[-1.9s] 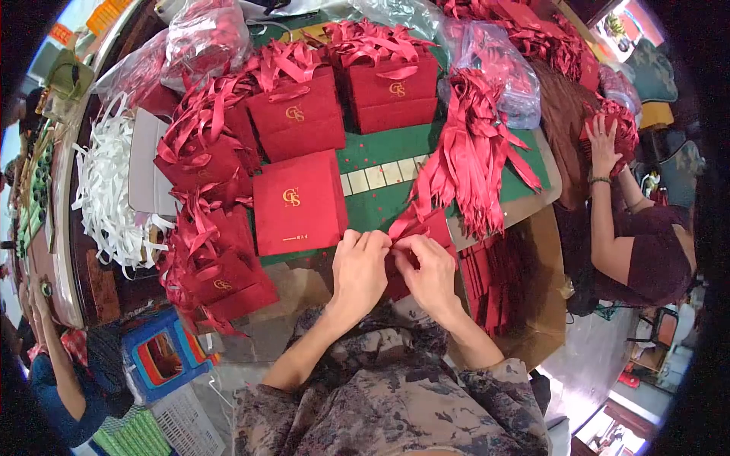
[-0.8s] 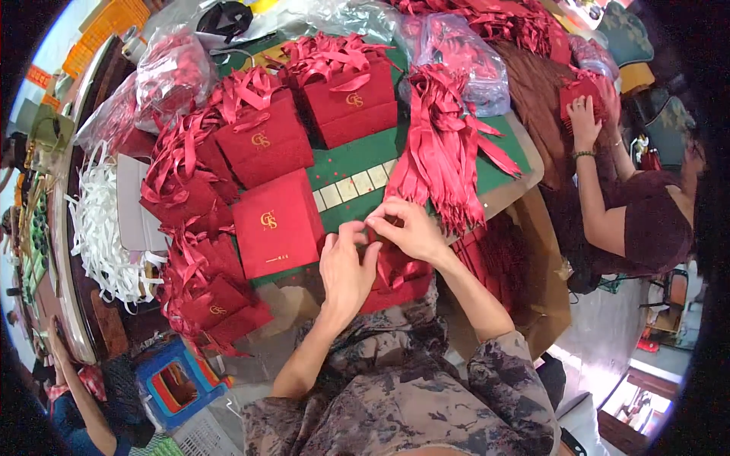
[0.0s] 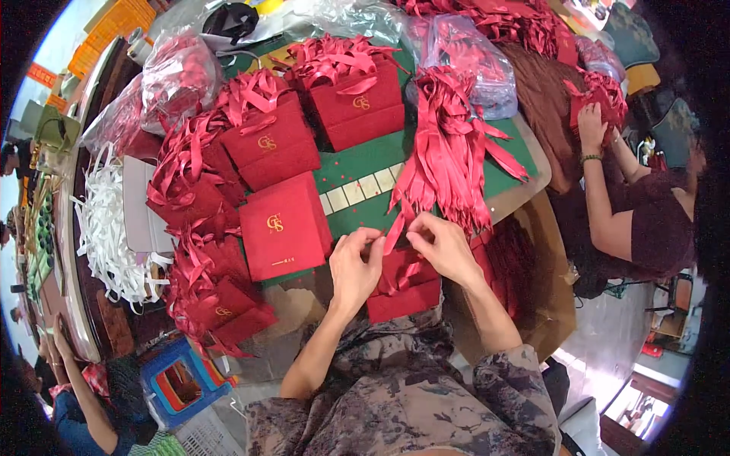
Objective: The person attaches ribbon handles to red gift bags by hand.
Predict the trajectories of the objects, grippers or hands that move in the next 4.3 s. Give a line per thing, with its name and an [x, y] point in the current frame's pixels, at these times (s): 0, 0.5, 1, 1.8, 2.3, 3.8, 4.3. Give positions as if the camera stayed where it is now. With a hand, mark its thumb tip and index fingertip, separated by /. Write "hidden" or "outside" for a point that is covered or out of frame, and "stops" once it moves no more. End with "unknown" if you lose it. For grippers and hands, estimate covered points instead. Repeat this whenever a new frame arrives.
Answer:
red gift bag with gold logo: [403, 287] [404, 283] [405, 281] [399, 287] [363, 298] [234, 302] [227, 305]
red gift bag with gold logo: [281, 227] [281, 227] [281, 227] [281, 227] [281, 227] [280, 228] [328, 253]
red satin ribbon: [406, 271] [406, 272] [410, 270] [400, 259] [355, 265] hidden hidden
left hand: [381, 239]/[375, 236] [398, 244]/[392, 240] [395, 248]/[388, 234] [385, 304]/[365, 258] [342, 318]/[317, 270] [233, 325]/[203, 325] [283, 315]/[250, 307]
right hand: [411, 237]/[415, 233] [407, 236]/[407, 233] [416, 229]/[413, 229] [414, 179]/[412, 181] [404, 195]/[399, 181] [327, 268]/[313, 247] [379, 270]/[369, 259]

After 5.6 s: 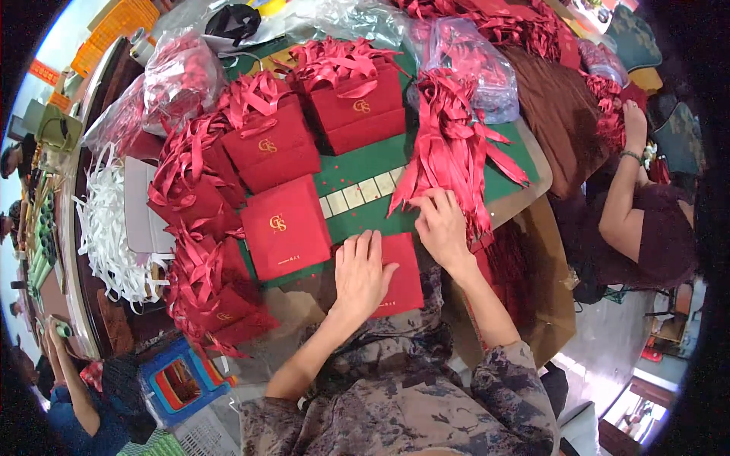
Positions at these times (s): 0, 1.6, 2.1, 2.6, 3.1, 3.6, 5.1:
red gift bag with gold logo: [388, 274] [393, 277] [397, 279] [402, 282] [401, 283] [401, 287] [380, 269]
red satin ribbon: hidden [423, 220] [425, 220] [422, 223] [420, 226] [417, 229] [393, 245]
left hand: [394, 266]/[378, 232] [386, 261]/[385, 247] [384, 264]/[387, 253] [398, 266]/[396, 259] [400, 269]/[400, 264] [400, 263]/[394, 259] [392, 287]/[406, 283]
right hand: [424, 214]/[417, 202] [402, 259]/[405, 253] [401, 260]/[404, 254] [411, 248]/[415, 241] [403, 257]/[404, 252] [398, 239]/[407, 231] [409, 265]/[409, 258]

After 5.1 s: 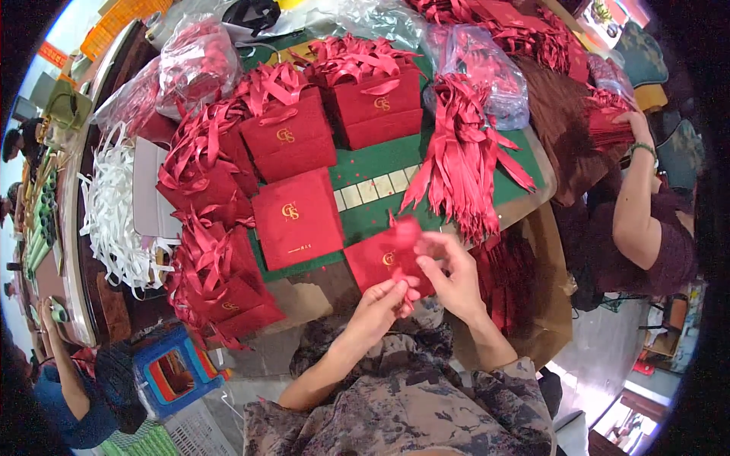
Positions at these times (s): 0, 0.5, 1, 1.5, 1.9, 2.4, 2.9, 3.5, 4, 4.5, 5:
red gift bag with gold logo: [390, 263] [390, 263] [395, 268] [402, 270] [402, 269] [408, 262] [414, 259] [402, 279] [407, 289] [414, 283] [412, 282]
red satin ribbon: [404, 242] [386, 258] [403, 244] [403, 267] [401, 268] [402, 262] [424, 239] [406, 297] stops
left hand: [400, 283]/[413, 280] [402, 292]/[415, 298] [365, 260]/[359, 240] [370, 263]/[367, 251] [363, 256]/[366, 251] [372, 255]/[374, 251] [381, 260]/[380, 253] [384, 268]/[389, 262] [394, 244]/[380, 238] [397, 245]/[389, 242] [401, 246]/[402, 244]
right hand: [419, 261]/[420, 254] [417, 314]/[418, 309] [390, 278]/[384, 270] [386, 265]/[389, 257] [385, 265]/[389, 258] [383, 263]/[390, 257] [395, 258]/[400, 250] [392, 255]/[399, 252] [419, 231]/[429, 229] [411, 236]/[413, 233] [411, 243]/[407, 236]

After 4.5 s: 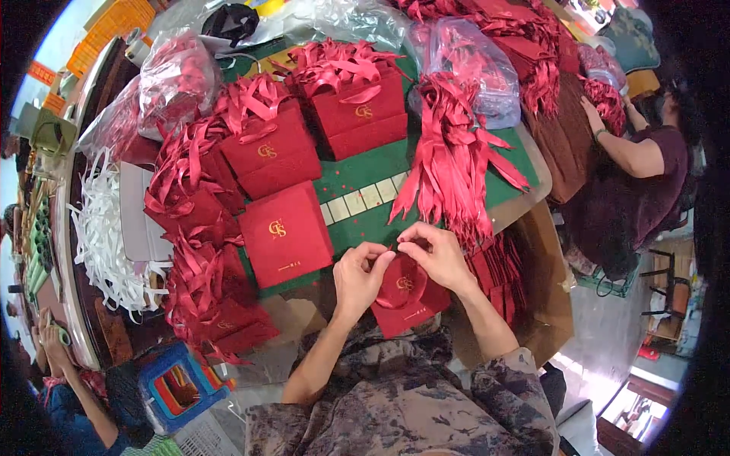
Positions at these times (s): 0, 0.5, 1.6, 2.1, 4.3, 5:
red gift bag with gold logo: [407, 293] [405, 293] [396, 296] [348, 276] [389, 294] [399, 288]
red satin ribbon: [399, 302] [399, 303] [411, 208] [353, 203] [365, 224] [374, 223]
red satin ribbon: hidden hidden hidden hidden [433, 234] [422, 245]
left hand: [388, 254]/[381, 252] [392, 256]/[393, 253] [386, 320]/[380, 286] [336, 304]/[321, 282] [385, 273]/[388, 260] [397, 277]/[396, 270]
right hand: [402, 246]/[404, 242] [402, 254]/[397, 247] [415, 186]/[414, 187] [411, 207]/[409, 199] [399, 268]/[405, 264] [409, 257]/[413, 251]

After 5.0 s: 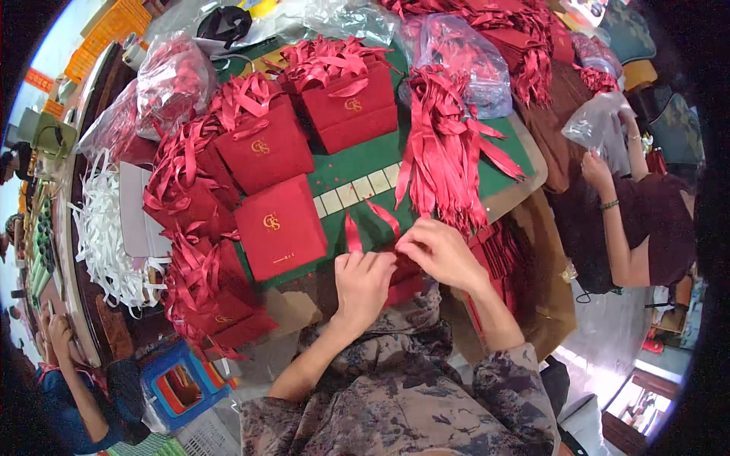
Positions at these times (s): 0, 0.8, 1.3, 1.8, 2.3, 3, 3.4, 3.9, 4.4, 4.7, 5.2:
red gift bag with gold logo: [395, 279] [390, 281] [386, 266] [377, 265] [377, 265] [378, 268] [383, 268] [387, 270] [393, 264] [394, 270] [395, 283]
red satin ribbon: [367, 214] [368, 212] [350, 197] [350, 196] [350, 196] [348, 196] [351, 195] [355, 198] [356, 195] [369, 199] [376, 220]
red satin ribbon: [416, 236] [400, 251] [427, 271] [420, 269] [385, 257] [364, 273] [361, 278] [373, 264] [380, 258] [381, 268] [382, 285]
left hand: [392, 268]/[390, 261] [388, 258]/[380, 256] [385, 248]/[387, 231] [389, 258]/[389, 253] [401, 296]/[390, 280] [344, 268]/[341, 256] [344, 262]/[342, 248] [349, 262]/[349, 257] [351, 258]/[351, 256] [362, 265]/[361, 258] [371, 272]/[373, 266]
right hand: [403, 247]/[407, 242] [402, 244]/[404, 227] [425, 287]/[438, 284] [449, 278]/[454, 277] [407, 284]/[410, 277] [370, 273]/[374, 266] [363, 260]/[369, 256] [364, 263]/[374, 260] [364, 260]/[370, 254] [375, 263]/[377, 253] [379, 259]/[384, 253]

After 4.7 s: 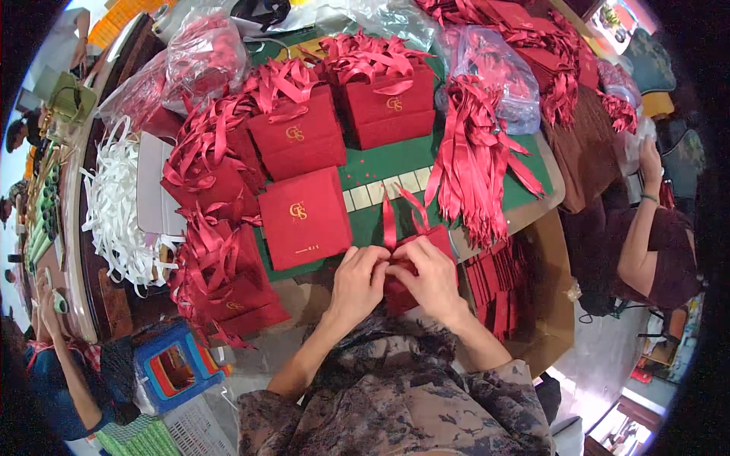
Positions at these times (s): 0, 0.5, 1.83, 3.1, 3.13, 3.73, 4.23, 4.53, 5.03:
red gift bag with gold logo: [413, 271] [412, 284] [409, 279] [416, 269] [417, 271] [320, 291] [247, 293] [250, 296] [237, 268]
red satin ribbon: [397, 198] [401, 220] [404, 209] [434, 214] [436, 212] hidden hidden hidden hidden
red satin ribbon: [402, 268] [401, 285] [410, 277] [417, 268] [421, 266] [308, 265] [239, 291] [242, 297] [227, 263]
stack of red gift bags with ribbon handles: [229, 283] [229, 283] [229, 283] [229, 283] [229, 283] [229, 283] [229, 283] [234, 291] [225, 263]
left hand: [384, 263]/[384, 257] [392, 271]/[395, 266] [404, 239]/[396, 231] [405, 288]/[391, 253] [405, 292]/[391, 257] [301, 321]/[268, 294] [261, 321]/[218, 320] [291, 315]/[230, 323] [275, 290]/[216, 279]
right hand: [397, 262]/[401, 253] [401, 259]/[405, 254] [415, 235]/[413, 228] [440, 206]/[436, 205] [442, 200]/[438, 199] [407, 209]/[399, 201] [368, 267]/[364, 263] [370, 270]/[366, 266] [365, 269]/[360, 265]

